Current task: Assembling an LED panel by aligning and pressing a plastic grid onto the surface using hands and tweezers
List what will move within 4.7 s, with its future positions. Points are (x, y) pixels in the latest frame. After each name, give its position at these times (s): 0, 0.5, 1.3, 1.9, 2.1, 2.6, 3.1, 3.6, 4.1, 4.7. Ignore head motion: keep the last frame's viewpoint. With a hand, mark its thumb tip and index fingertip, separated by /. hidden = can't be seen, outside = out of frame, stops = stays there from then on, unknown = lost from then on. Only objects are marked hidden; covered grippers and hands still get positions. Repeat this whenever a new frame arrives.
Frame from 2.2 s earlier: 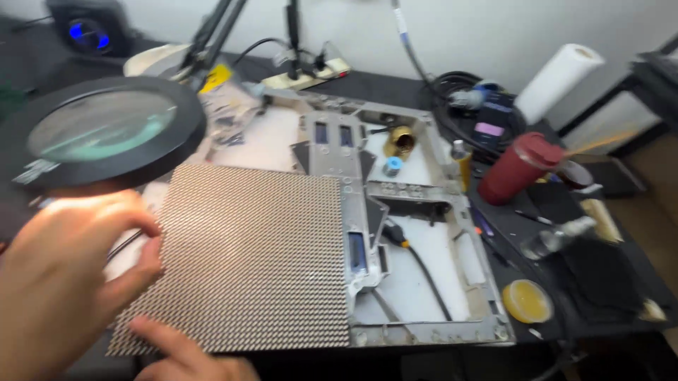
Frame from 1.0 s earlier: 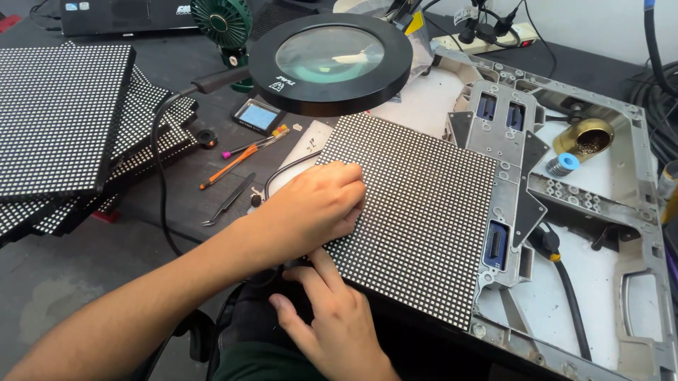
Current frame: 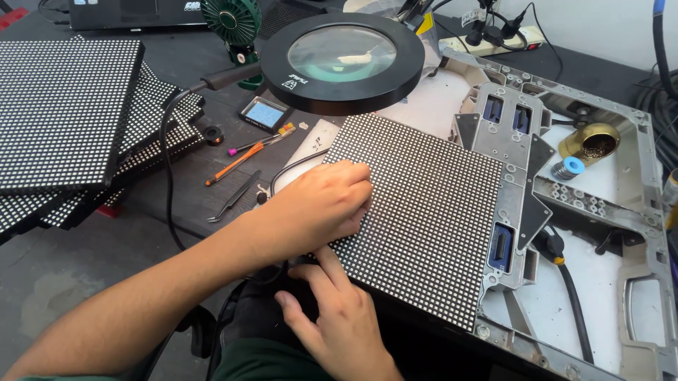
left hand: (357, 209)/(352, 208) (354, 210)/(351, 209) (295, 135)/(299, 132) (324, 133)/(315, 135) (322, 137)/(317, 134) (315, 134)/(305, 142) (323, 140)/(318, 147) (377, 216)/(373, 214) (384, 216)/(376, 217) (386, 214)/(374, 217)

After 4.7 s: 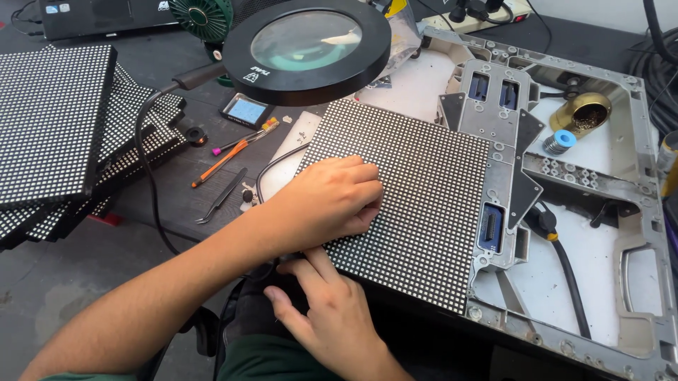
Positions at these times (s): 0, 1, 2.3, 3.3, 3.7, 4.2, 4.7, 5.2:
left hand: (374, 202)/(362, 205) (280, 128)/(280, 129) (286, 130)/(293, 123) (293, 211)/(300, 199) (297, 215)/(304, 205) (297, 217)/(309, 208) (269, 238)/(293, 229) (272, 137)/(270, 137)
right hand: (271, 292)/(281, 272) (265, 288)/(274, 276) (265, 291)/(274, 280) (269, 292)/(276, 276) (271, 294)/(275, 281) (272, 297)/(271, 292) (278, 296)/(273, 300) (279, 292)/(299, 270)

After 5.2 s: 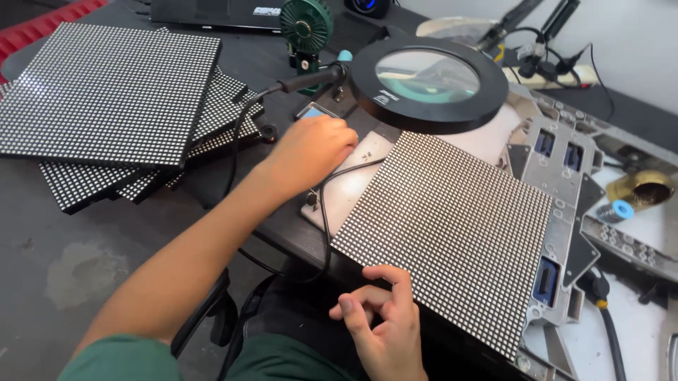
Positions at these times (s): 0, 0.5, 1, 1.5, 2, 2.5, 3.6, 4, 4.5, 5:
left hand: (350, 149)/(348, 148) (358, 148)/(357, 156) (356, 147)/(356, 152) (355, 150)/(356, 145) (365, 138)/(372, 141) (376, 195)/(389, 202) (392, 246)/(397, 249) (357, 266)/(386, 266) (363, 148)/(358, 147) (372, 138)/(373, 127)
right hand: (344, 296)/(363, 279) (330, 297)/(342, 285) (325, 303)/(334, 283) (318, 313)/(327, 289) (315, 321)/(322, 299) (306, 329)/(313, 303) (314, 336)/(324, 307) (311, 334)/(326, 316) (306, 334)/(314, 306) (299, 329)/(304, 299)

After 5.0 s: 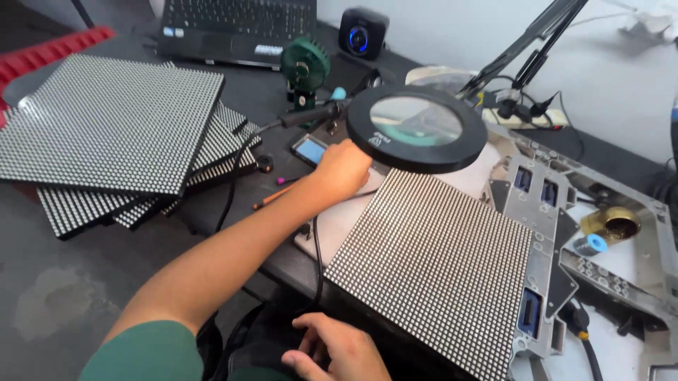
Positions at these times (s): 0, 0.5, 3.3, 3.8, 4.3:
left hand: (362, 168)/(363, 158) (403, 229)/(395, 229) (416, 296)/(410, 298) (414, 296)/(414, 293) (336, 184)/(339, 184)
right hand: (286, 356)/(293, 325) (302, 353)/(310, 323) unknown

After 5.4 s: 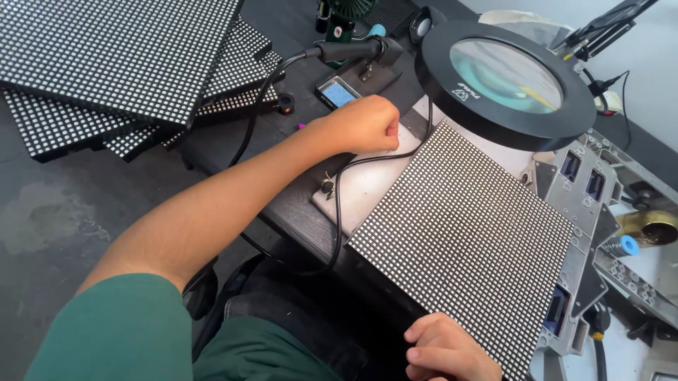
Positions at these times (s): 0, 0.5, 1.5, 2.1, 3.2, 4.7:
tiny black screw: hidden (394, 139) (373, 244) (385, 262) hidden hidden
left hand: (381, 139)/(375, 141) (386, 132)/(384, 140) (370, 244)/(368, 247) (378, 261)/(378, 263) (375, 144)/(366, 141) (417, 279)/(400, 277)
right hand: (431, 373)/(410, 355) outside/(412, 359) (345, 335)/(389, 273) (350, 340)/(393, 281) (363, 339)/(397, 277) (334, 366)/(388, 282)

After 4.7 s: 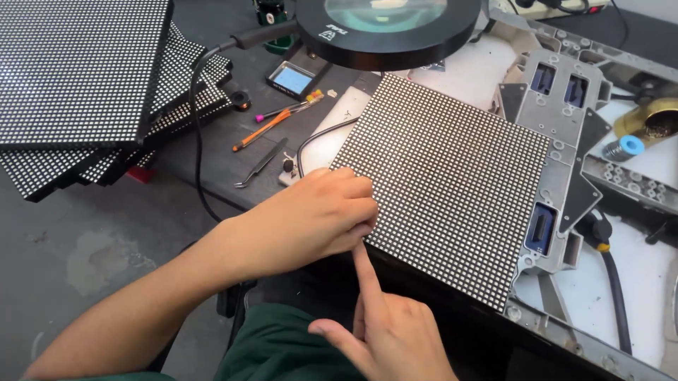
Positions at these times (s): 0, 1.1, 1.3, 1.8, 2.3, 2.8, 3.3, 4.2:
left hand: (370, 230)/(356, 232) (363, 231)/(346, 235) (358, 234)/(351, 234) (339, 95)/(330, 97) (342, 100)/(341, 103) (337, 92)/(334, 98) (400, 244)/(388, 242) (389, 254)/(376, 258)
right hand: (317, 327)/(357, 241) (304, 327)/(319, 274) (299, 326)/(313, 273) (295, 323)/(305, 274) (302, 315)/(310, 266) (298, 327)/(309, 272) (296, 367)/(302, 297) (297, 369)/(301, 305)

